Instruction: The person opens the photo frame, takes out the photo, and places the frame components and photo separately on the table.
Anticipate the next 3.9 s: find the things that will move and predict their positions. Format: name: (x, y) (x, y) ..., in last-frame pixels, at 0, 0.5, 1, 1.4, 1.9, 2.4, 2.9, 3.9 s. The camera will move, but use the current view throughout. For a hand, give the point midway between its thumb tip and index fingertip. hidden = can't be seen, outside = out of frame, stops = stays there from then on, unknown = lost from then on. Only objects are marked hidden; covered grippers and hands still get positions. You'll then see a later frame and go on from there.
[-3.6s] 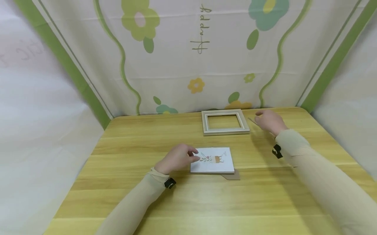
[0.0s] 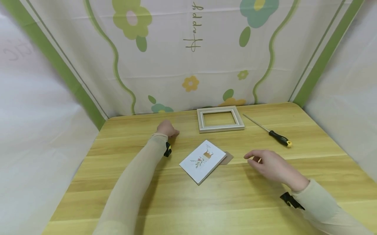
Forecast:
white deer photo: (203, 161) (203, 161) (203, 161) (203, 161) (202, 160) (203, 159) (206, 155) (248, 147)
left hand: (175, 135) (177, 135) (181, 145) (176, 160) (176, 173) (175, 173) (174, 168) (185, 168)
right hand: (247, 161) (240, 157) (222, 151) (211, 150) (197, 157) (198, 156) (206, 144) (261, 144)

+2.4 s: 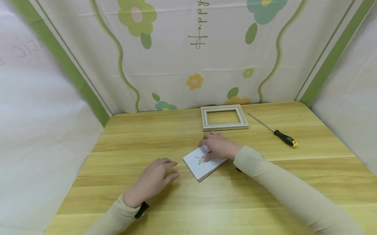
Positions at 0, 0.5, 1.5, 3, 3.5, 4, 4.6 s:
white deer photo: (206, 157) (209, 154) (252, 146) (253, 152) stops
brown backing board with stand: (206, 161) (206, 161) (206, 161) (207, 158) (206, 156) (199, 145) (205, 161)
left hand: (178, 171) (178, 166) (188, 167) (213, 169) (212, 164) (193, 138) (194, 161)
right hand: (201, 155) (210, 142) (265, 143) (266, 150) (268, 145) (272, 143) (268, 143)

